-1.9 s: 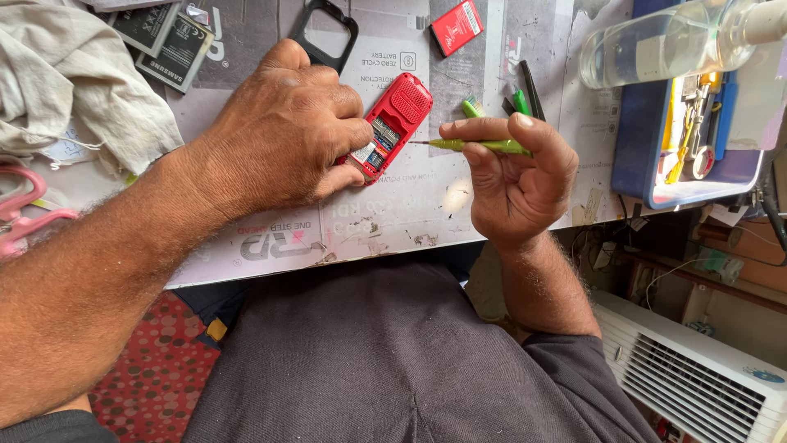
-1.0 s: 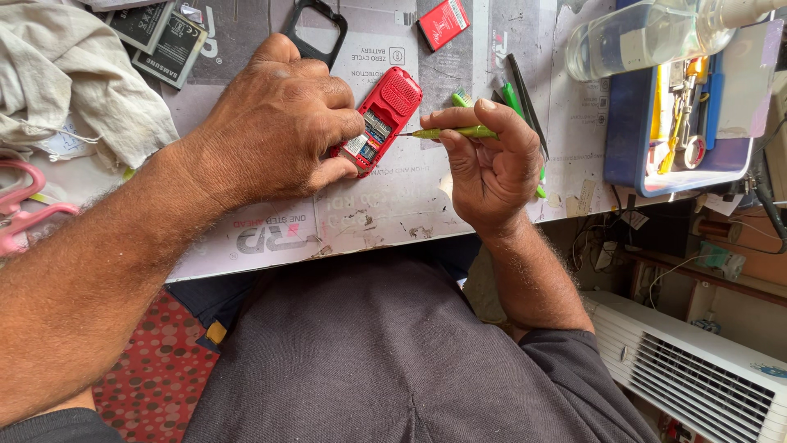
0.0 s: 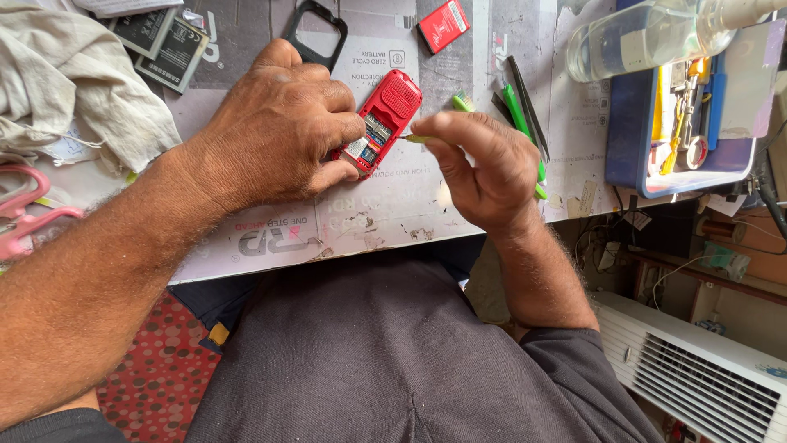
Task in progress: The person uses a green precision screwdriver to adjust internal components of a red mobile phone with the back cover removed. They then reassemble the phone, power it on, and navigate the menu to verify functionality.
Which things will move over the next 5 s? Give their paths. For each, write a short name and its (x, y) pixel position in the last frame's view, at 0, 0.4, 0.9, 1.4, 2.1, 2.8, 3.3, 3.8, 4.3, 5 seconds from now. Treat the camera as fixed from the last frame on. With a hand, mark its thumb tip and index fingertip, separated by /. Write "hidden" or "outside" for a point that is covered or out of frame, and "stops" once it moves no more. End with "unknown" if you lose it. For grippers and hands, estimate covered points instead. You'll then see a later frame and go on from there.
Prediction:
green precision screwdriver: (424, 138) (429, 140) (427, 126) (433, 119) (433, 123) (431, 117) (435, 118) (431, 117) (432, 120) (426, 124)
red mobile phone: (380, 122) (381, 124) (387, 120) (390, 108) (390, 108) (389, 112) (390, 109) (389, 111) (388, 111) (378, 116)
right hand: (421, 138)/(438, 112) (416, 150)/(441, 123) (425, 123)/(445, 100) (431, 118)/(447, 84) (425, 122)/(434, 86) (428, 110)/(440, 78) (434, 111)/(448, 84) (428, 112)/(441, 86) (425, 116)/(442, 92) (423, 115)/(438, 100)

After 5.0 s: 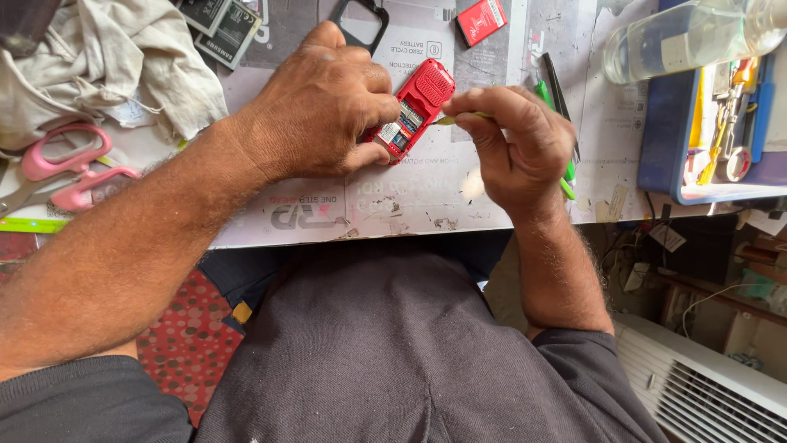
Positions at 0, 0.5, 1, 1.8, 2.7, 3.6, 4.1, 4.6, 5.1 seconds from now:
green precision screwdriver: (457, 118) (491, 110) (330, 148) (453, 95) (458, 91) (469, 89) (478, 96) (434, 140) (426, 134)
right hand: (455, 109)/(471, 95) (475, 109)/(500, 83) (325, 145)/(329, 116) (460, 92)/(485, 56) (456, 97)/(500, 39) (464, 94)/(513, 40) (474, 101)/(525, 49) (426, 145)/(447, 109) (408, 137)/(415, 106)

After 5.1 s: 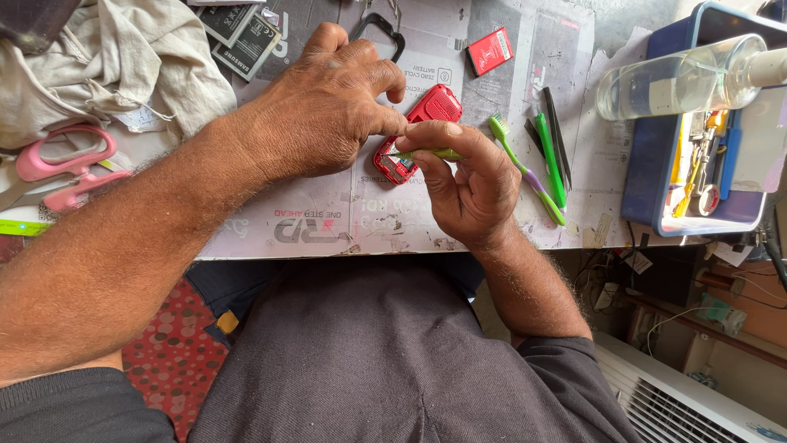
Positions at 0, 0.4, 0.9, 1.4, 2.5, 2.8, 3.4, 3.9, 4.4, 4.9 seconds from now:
green precision screwdriver: (437, 154) (435, 153) (436, 152) (451, 148) (463, 144) (464, 142) (463, 140) (463, 142) (465, 143) (470, 145)
left hand: (375, 118)/(402, 136) (382, 93)/(392, 94) (381, 82)/(385, 87) (386, 167)/(384, 148) (389, 158)/(385, 155) (393, 157)/(388, 155) (389, 163)/(385, 154) (387, 157)/(385, 151) (390, 147)/(389, 138) (386, 143)/(387, 136)
right hand: (418, 156)/(429, 127) (416, 152)/(429, 122) (422, 156)/(442, 123) (442, 150)/(480, 121) (458, 147)/(502, 112) (465, 144)/(510, 108) (461, 142)/(505, 108) (461, 143)/(507, 109) (465, 144)/(511, 108) (471, 147)/(518, 112)

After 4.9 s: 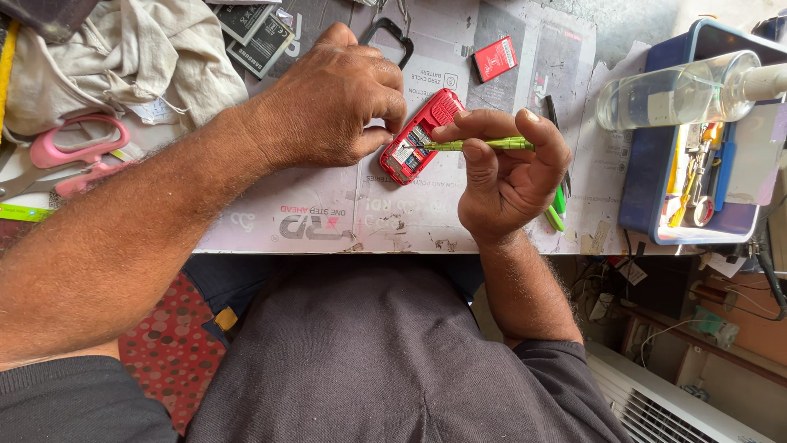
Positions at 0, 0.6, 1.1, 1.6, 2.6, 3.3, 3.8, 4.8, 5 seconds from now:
green precision screwdriver: (477, 145) (485, 142) (484, 142) (480, 144) (444, 153) (443, 152) (442, 152) (409, 162) hidden
left hand: (392, 143)/(394, 136) (401, 160)/(399, 159) (401, 155)/(395, 156) (404, 152)/(394, 152) (390, 142)/(389, 117) (389, 141)/(388, 116) (380, 171)/(414, 142) (380, 173)/(408, 143) (381, 174)/(415, 143)
right hand: (478, 147)/(525, 113) (488, 143)/(539, 107) (486, 145)/(537, 108) (477, 146)/(525, 112) (436, 157)/(467, 125) unknown

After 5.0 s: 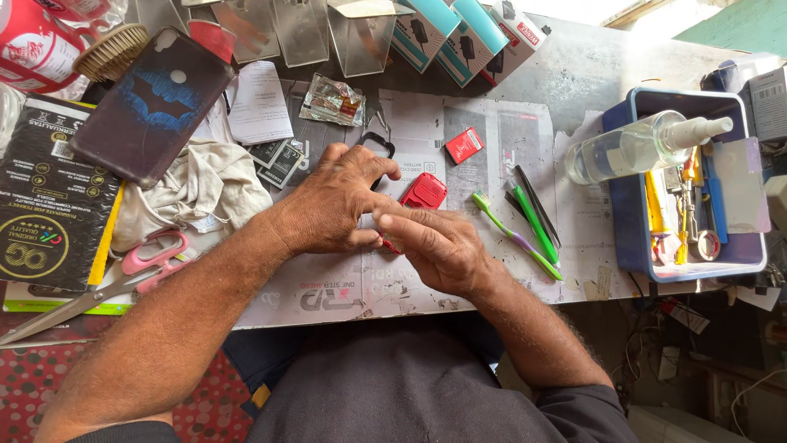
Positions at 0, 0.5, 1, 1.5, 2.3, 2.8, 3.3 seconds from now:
right hand: (391, 242)/(389, 219) (393, 236)/(388, 209) stops

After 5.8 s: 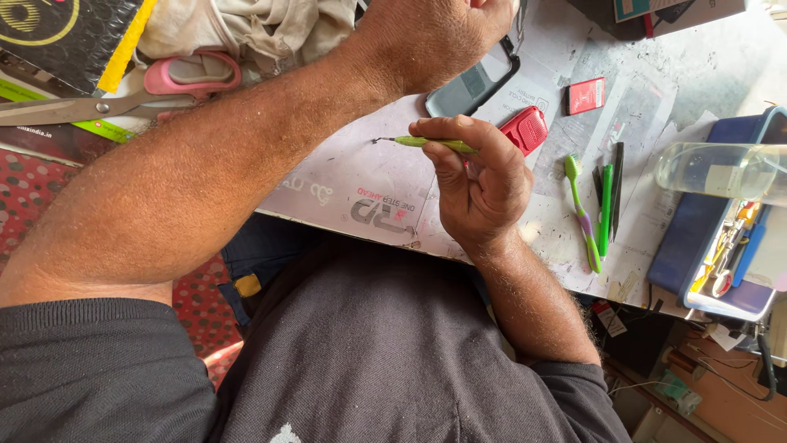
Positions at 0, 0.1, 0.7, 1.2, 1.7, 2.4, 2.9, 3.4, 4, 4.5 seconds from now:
green precision screwdriver: (433, 144) (447, 140) (521, 136) (532, 137) (553, 145) (556, 142) (556, 139) (557, 143) stops
left hand: outside/(470, 26) (485, 9)/(453, 39) (428, 138)/(438, 114) (430, 124)/(438, 123) (459, 134)/(457, 119) (460, 138)/(457, 122) (463, 135)/(457, 120) (466, 132)/(459, 118) (477, 127)/(467, 113) (457, 140)/(472, 101)
right hand: (435, 148)/(460, 124) (447, 146)/(479, 122) (513, 145)/(558, 119) (526, 147)/(575, 122) (551, 153)/(604, 130) (551, 149)/(605, 127) (553, 148)/(606, 126) (557, 151)/(603, 136) stops

